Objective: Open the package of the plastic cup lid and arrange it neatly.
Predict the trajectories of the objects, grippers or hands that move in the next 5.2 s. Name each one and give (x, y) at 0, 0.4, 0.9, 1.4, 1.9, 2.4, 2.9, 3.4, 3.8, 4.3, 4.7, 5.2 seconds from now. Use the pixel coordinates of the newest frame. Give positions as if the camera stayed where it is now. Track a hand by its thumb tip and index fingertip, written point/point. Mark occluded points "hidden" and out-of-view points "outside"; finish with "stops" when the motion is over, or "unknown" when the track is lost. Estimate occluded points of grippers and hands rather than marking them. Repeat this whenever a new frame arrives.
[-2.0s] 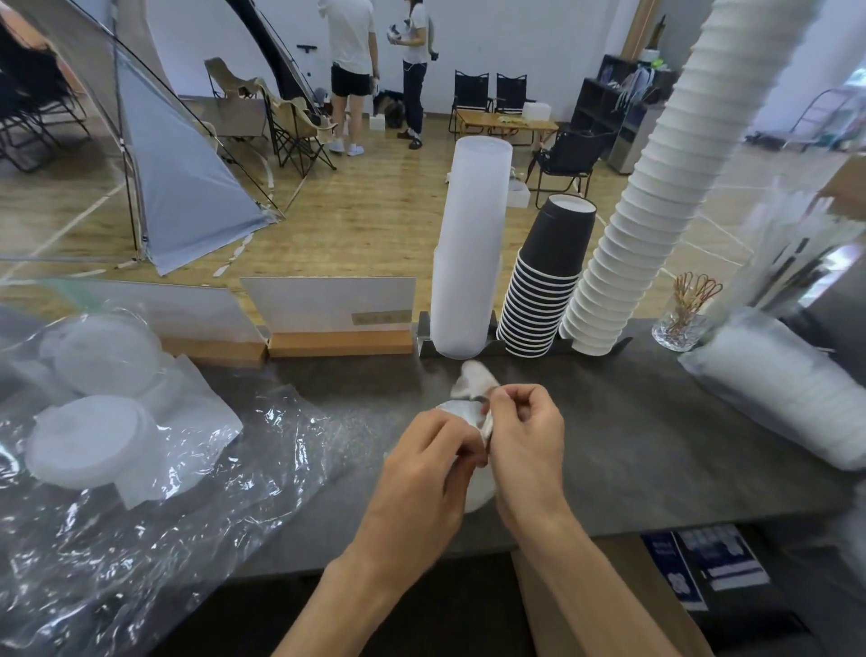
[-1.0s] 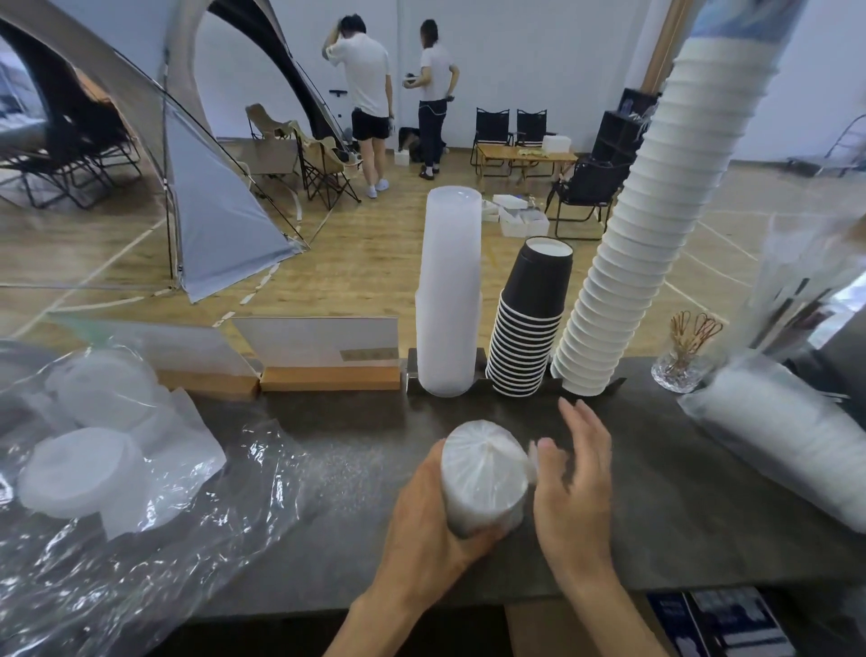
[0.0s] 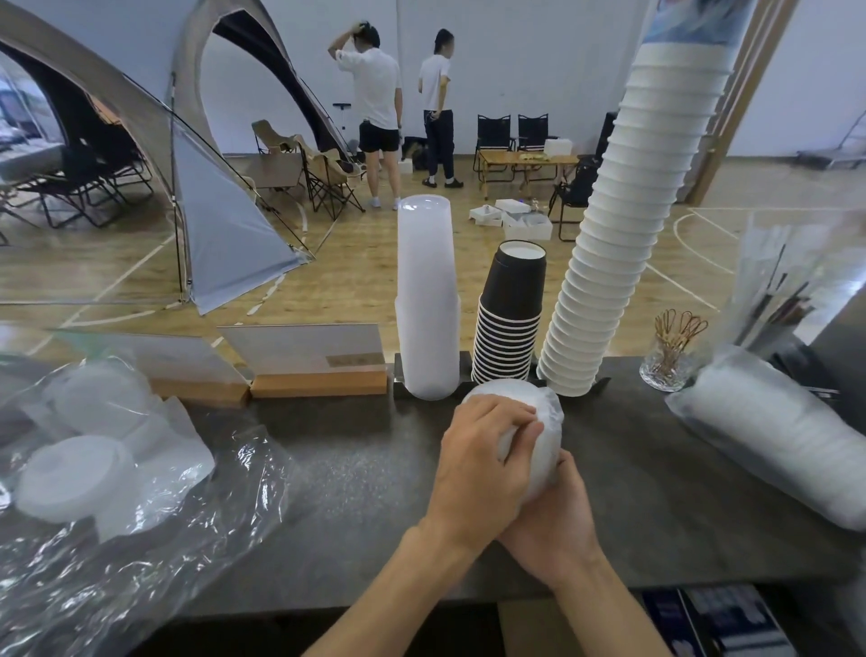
stack of clear plastic lids: (521, 440) (542, 439) (519, 449) (521, 446) (516, 442) (510, 447) (512, 451) (511, 446) (512, 450) (511, 462) (506, 451) (515, 453)
thin translucent plastic sleeve: (528, 427) (548, 446) (529, 443) (530, 431) (534, 420) (523, 417) (527, 420) (524, 409) (526, 403) (546, 413) (535, 394) (546, 393)
left hand: (533, 424)/(535, 420) (553, 351)/(539, 368) (578, 378)/(554, 367) (517, 370)/(521, 377) (560, 402)/(531, 343) (507, 379)/(522, 378) (536, 383)/(526, 355) (495, 382)/(516, 379) (499, 366)/(505, 370) (510, 410)/(534, 389) (484, 376)/(505, 370) (537, 417)/(531, 383)
right hand: (532, 446)/(485, 430) (520, 459)/(486, 454) (531, 435)/(500, 430) (531, 433)/(487, 425) (529, 427)/(493, 420) (520, 431)/(480, 422) (531, 426)/(489, 413) (521, 429)/(483, 419) (527, 419)/(480, 406) (523, 424)/(490, 410) (526, 417)/(477, 405) (529, 418)/(487, 413)

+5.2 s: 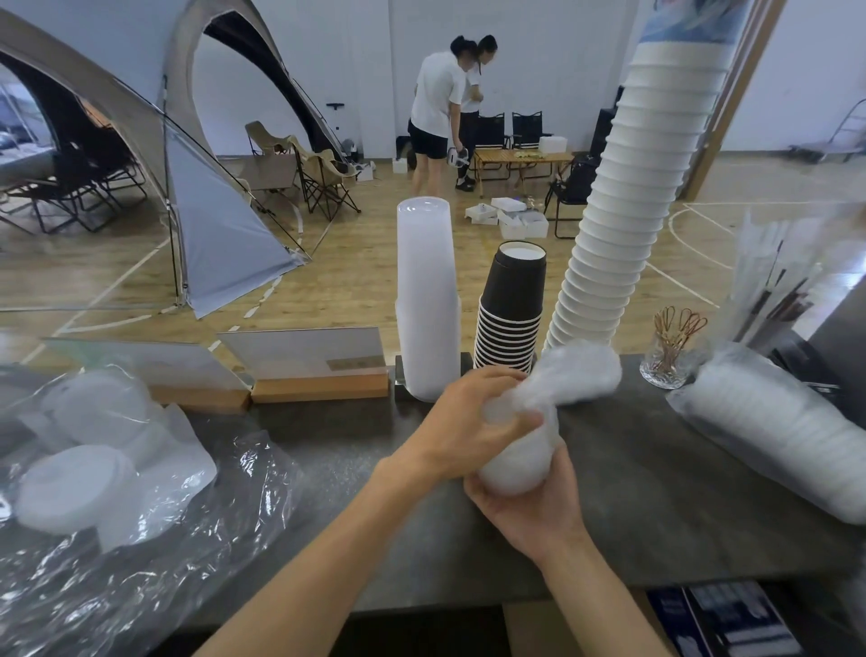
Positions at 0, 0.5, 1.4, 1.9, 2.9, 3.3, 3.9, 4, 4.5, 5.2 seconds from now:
stack of clear plastic lids: (518, 454) (506, 457) (501, 460) (514, 447) (526, 428) (519, 421) (519, 430) (517, 433) (518, 433) (520, 404)
thin translucent plastic sleeve: (548, 393) (539, 392) (490, 394) (498, 385) (511, 354) (518, 353) (526, 366) (530, 370) (506, 329) (389, 417)
left hand: (540, 418)/(534, 384) (486, 388)/(513, 372) (469, 366)/(458, 365) (495, 389)/(487, 365) (490, 362)/(497, 352) (488, 370)/(495, 358) (485, 396)/(494, 387) (485, 400)/(498, 386) (465, 367)/(475, 346) (487, 436)/(493, 387)
right hand: (532, 419)/(490, 414) (515, 424)/(475, 408) (530, 426)/(481, 425) (548, 416)/(489, 416) (558, 399)/(516, 394) (550, 392)/(519, 390) (539, 404)/(527, 404) (538, 416)/(518, 407) (540, 417)/(514, 404) (516, 440)/(556, 358)

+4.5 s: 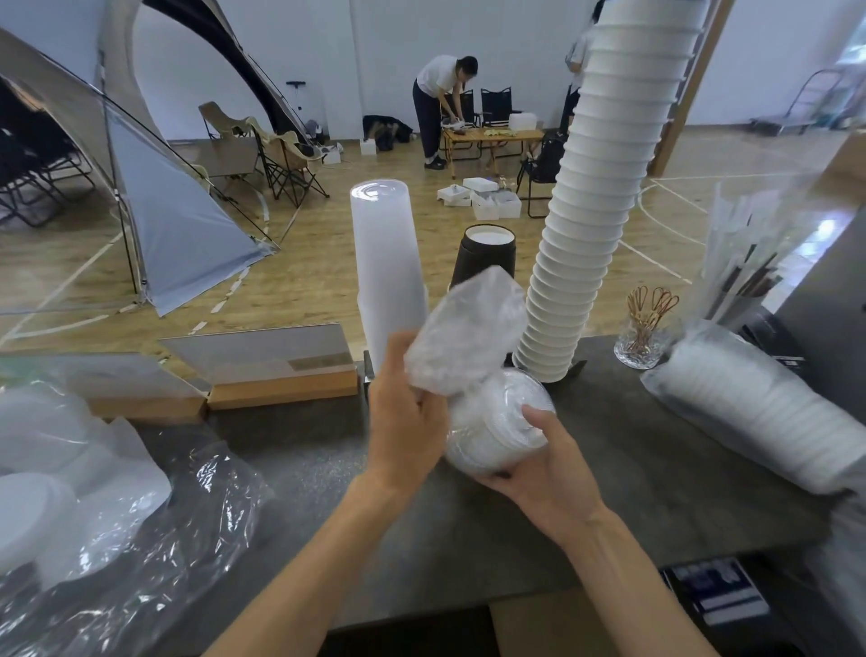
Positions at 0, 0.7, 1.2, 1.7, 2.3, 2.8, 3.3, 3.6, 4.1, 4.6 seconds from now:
stack of clear plastic lids: (495, 423) (497, 394) (493, 417) (493, 414) (502, 399) (504, 395) (505, 399) (512, 406) stops
thin translucent plastic sleeve: (467, 332) (345, 432) (362, 465) (362, 465) (362, 465) (362, 465) (362, 465) (394, 452) (248, 471) outside
left hand: (433, 366)/(440, 345) (459, 436)/(465, 383) (504, 462)/(476, 384) (520, 456)/(485, 383) (528, 438)/(488, 362) (526, 427)/(486, 360) (505, 432)/(469, 354) (408, 478)/(398, 420) (242, 486)/(240, 466) outside
right hand: (515, 411)/(488, 398) (492, 435)/(529, 348) (495, 483)/(494, 416) (479, 443)/(518, 369) (486, 421)/(519, 357) (494, 408)/(522, 358) (501, 411)/(539, 352) (454, 456)/(447, 435) (260, 507)/(254, 477) (50, 541)/(53, 521)

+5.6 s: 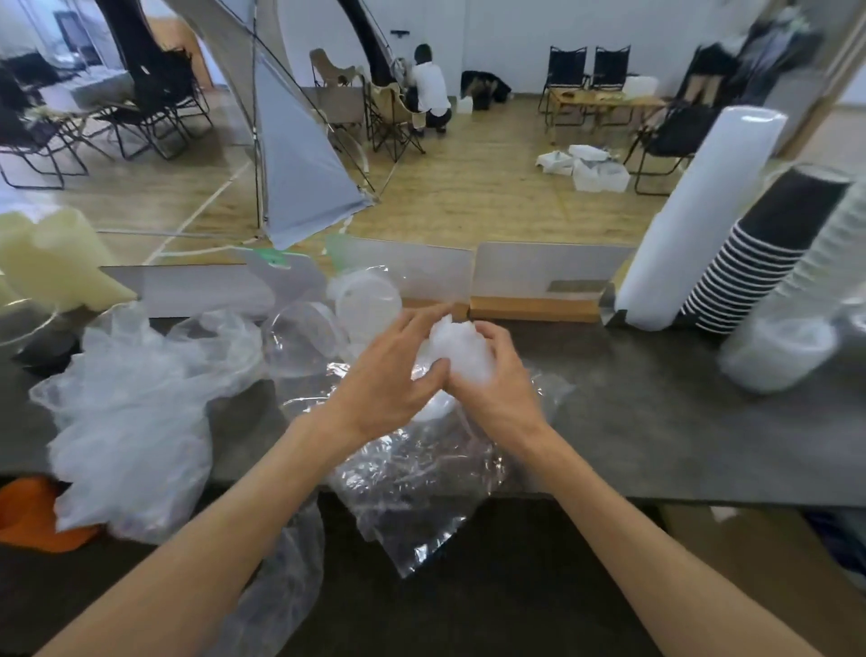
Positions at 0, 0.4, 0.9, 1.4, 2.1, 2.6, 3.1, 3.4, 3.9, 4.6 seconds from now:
short stack of white translucent lids: (457, 352) (608, 367) (631, 351) stops
large clear plastic bag with white label: (399, 440) (399, 440) (399, 440) (392, 406) (413, 421) (410, 418) (407, 426) (410, 425) (414, 422) (410, 430)
left hand: (446, 363)/(449, 307) (634, 409)/(612, 324) (642, 394)/(620, 334) (513, 423)/(502, 407) (368, 317)/(375, 326) (436, 331)/(440, 342) (311, 324)/(304, 292) (319, 336)/(312, 319) (326, 343)/(302, 298) (334, 351)/(308, 298)
right hand: (436, 369)/(470, 322) (644, 344)/(604, 345) (660, 354)/(656, 344) (557, 345)/(547, 340) (385, 420)/(401, 371) (399, 401)/(396, 390) (340, 344)/(365, 293) (354, 349)/(368, 327) (360, 311)/(384, 283) (371, 316)/(398, 300)

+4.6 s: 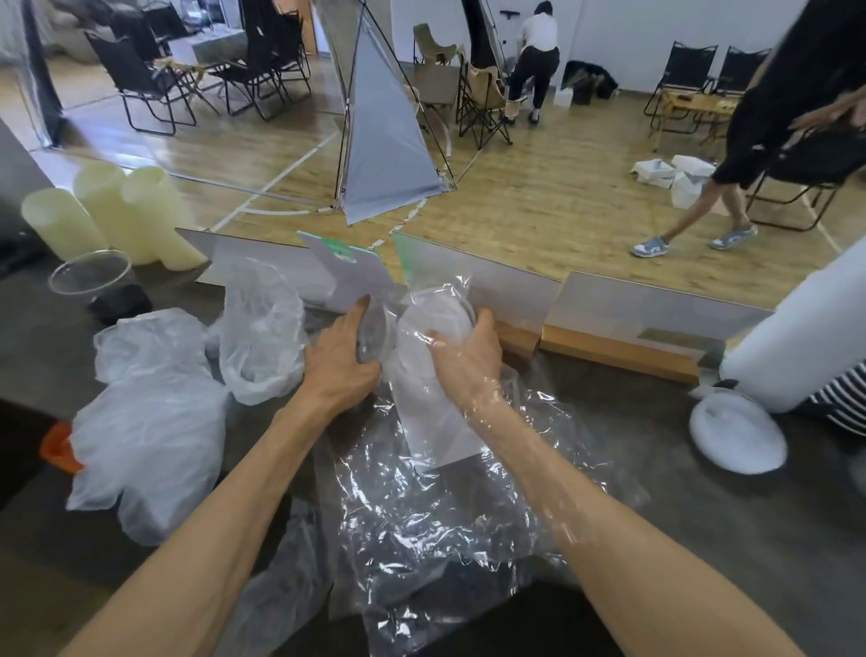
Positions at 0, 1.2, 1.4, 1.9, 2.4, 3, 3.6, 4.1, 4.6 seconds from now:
stack of white translucent lids with tabs: (433, 329) (461, 337) (452, 336) (445, 343) (455, 351) (669, 405) (830, 448) outside outside
large clear plastic bag with white label: (447, 461) (489, 443) (515, 442) (536, 440) (536, 444) (461, 453) stops
left hand: (382, 361)/(365, 297) (375, 325)/(375, 334) (397, 330)/(403, 330) (409, 333)/(402, 340) (397, 332)/(404, 324) (439, 343)/(447, 292) (782, 533)/(724, 395) (836, 505)/(777, 401) (799, 474)/(742, 387)
right hand: (428, 332)/(461, 318) (459, 360)/(486, 313) (447, 346)/(480, 313) (413, 362)/(465, 312) (454, 359)/(490, 332) (675, 414)/(720, 401) (850, 458)/outside outside outside

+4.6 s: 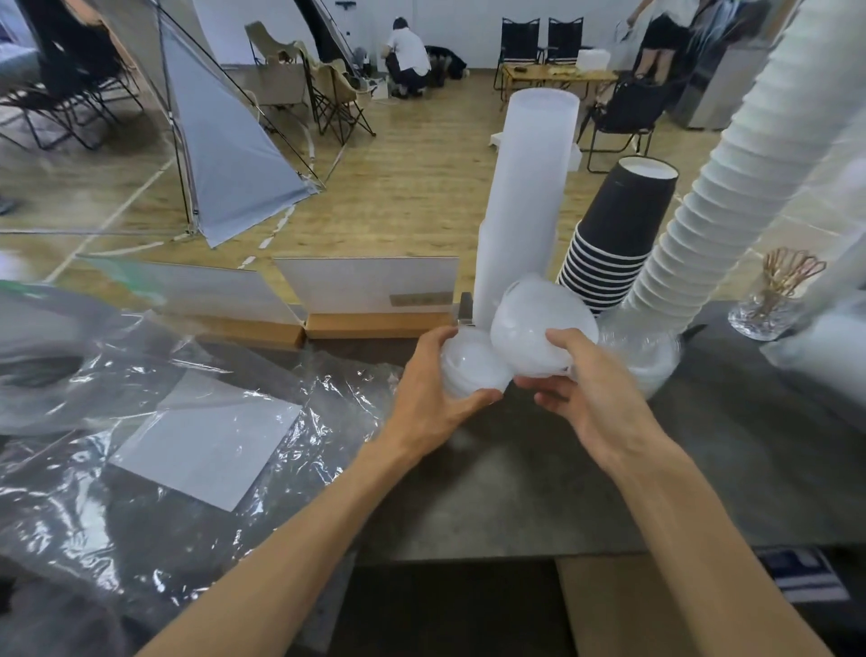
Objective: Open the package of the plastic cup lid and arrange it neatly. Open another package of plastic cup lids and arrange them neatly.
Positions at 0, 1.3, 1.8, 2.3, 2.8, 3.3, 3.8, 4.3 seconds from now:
stack of white translucent lids with tabs: (543, 326) (486, 337) stops
left hand: (502, 396)/(458, 331) (445, 395)/(422, 322) (457, 459)/(460, 430) outside/(517, 641) outside outside outside outside
right hand: (546, 332)/(541, 333) (537, 348)/(551, 332) (471, 455)/(475, 440) outside/(523, 644) outside outside outside outside

